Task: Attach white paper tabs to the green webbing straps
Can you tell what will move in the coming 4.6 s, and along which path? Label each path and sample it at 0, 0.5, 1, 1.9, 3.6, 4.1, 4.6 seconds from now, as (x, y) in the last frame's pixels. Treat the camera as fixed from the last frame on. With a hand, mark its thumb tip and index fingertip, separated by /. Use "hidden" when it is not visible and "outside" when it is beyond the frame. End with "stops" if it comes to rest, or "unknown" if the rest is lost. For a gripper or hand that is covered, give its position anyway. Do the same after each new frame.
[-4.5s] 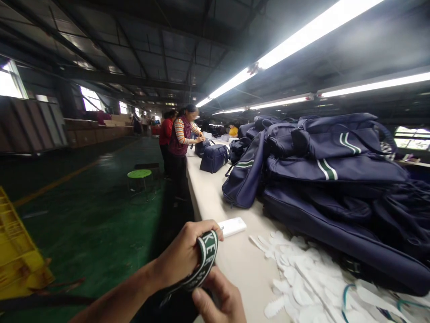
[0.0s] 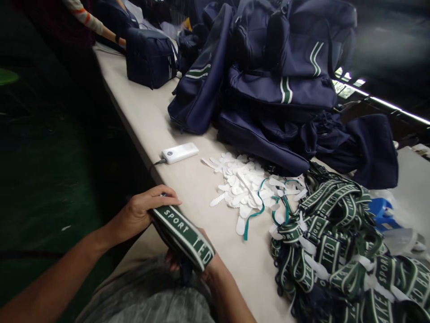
green webbing strap with white lettering: (183, 235) (180, 235) (173, 229) (184, 218) hidden (253, 208) (223, 225)
left hand: (169, 207)/(177, 203) (169, 200)/(182, 204) (180, 195)/(185, 186) (191, 183)/(198, 176) unknown
right hand: (174, 238)/(169, 245) (196, 223)/(167, 225) (172, 251)/(168, 218) (181, 229)/(177, 228) unknown

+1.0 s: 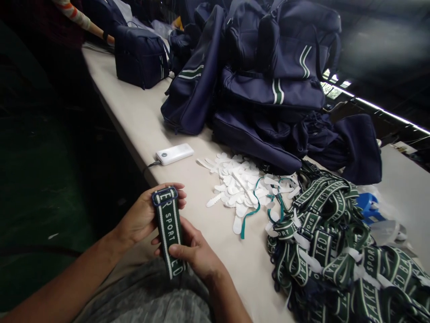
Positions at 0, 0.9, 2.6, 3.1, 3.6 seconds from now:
green webbing strap with white lettering: (170, 231) (180, 220) hidden (249, 207) (220, 225)
left hand: (176, 197)/(181, 188) (187, 184)/(194, 177) unknown
right hand: (169, 253)/(164, 220) (178, 231)/(174, 230) unknown

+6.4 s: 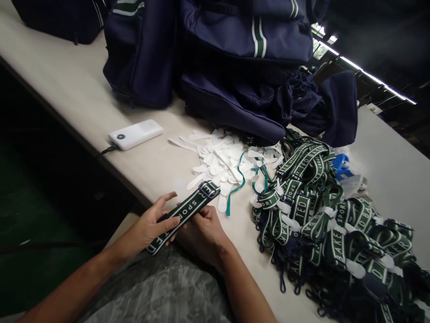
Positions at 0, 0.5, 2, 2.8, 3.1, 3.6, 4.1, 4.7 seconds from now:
green webbing strap with white lettering: (183, 214) (184, 211) (171, 216) (173, 215) (168, 220) (169, 222) stops
white paper tab: (190, 185) (186, 232) (175, 206) (169, 203) (168, 201) (172, 205) (173, 208) (172, 214)
left hand: (181, 215)/(177, 198) (181, 215)/(179, 220) (175, 209)/(177, 207) (167, 205)/(168, 201) (167, 202)/(166, 202) (165, 212)/(173, 209) (172, 210)/(168, 208) (169, 211)/(167, 211)
right hand: (186, 210)/(181, 224) (185, 214)/(178, 218) (183, 212)/(181, 210) (175, 204)/(172, 209) (173, 203)/(171, 208) (175, 204)/(174, 209) (177, 206)/(170, 210) (180, 205)/(175, 211)

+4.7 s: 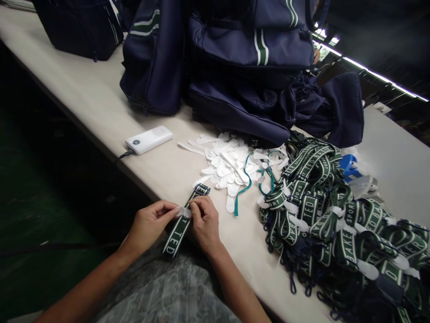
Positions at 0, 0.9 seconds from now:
right hand: (192, 204)/(187, 210) (195, 208)/(197, 219)

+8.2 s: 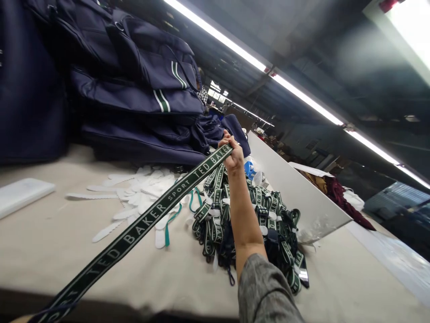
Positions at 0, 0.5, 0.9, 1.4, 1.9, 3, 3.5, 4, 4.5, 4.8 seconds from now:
green webbing strap with white lettering: (142, 224) (190, 208) (42, 124) outside outside (57, 283) (76, 234) (41, 240) (55, 254) (52, 248)
right hand: (229, 137)/(227, 130) (228, 118)/(219, 108) (168, 162)/(155, 158) (89, 191)/(77, 243) outside (12, 287)/(23, 304) (83, 224)/(71, 245) (53, 237)/(48, 256) (68, 234)/(75, 238) (73, 233)/(77, 249)

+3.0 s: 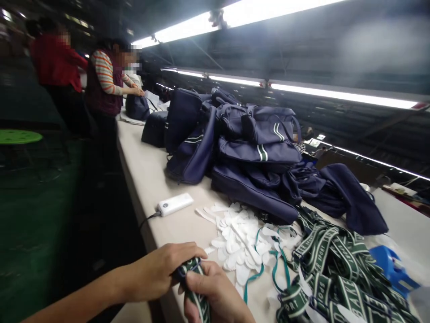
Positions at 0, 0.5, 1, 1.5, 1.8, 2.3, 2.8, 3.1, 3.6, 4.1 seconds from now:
green webbing strap with white lettering: (195, 287) (208, 250) (195, 242) (192, 256) (192, 250) (191, 242) (194, 240) (204, 240) (210, 242) (201, 249)
left hand: (179, 279)/(206, 268) (202, 259)/(208, 240) (187, 223)/(191, 232) (193, 219)/(195, 217) (197, 218)/(199, 216) (198, 218)/(198, 210) (200, 212)/(201, 209) (205, 236)/(206, 240) (206, 242)/(211, 245) (206, 247)/(206, 251)
right hand: (189, 274)/(182, 288) (216, 247)/(202, 256) (202, 246)/(191, 256) (203, 246)/(200, 250) (203, 246)/(199, 259) (194, 249)/(194, 259) (198, 249)/(196, 261) (209, 244)/(204, 252) (206, 252)/(201, 261) (210, 252)/(222, 243)

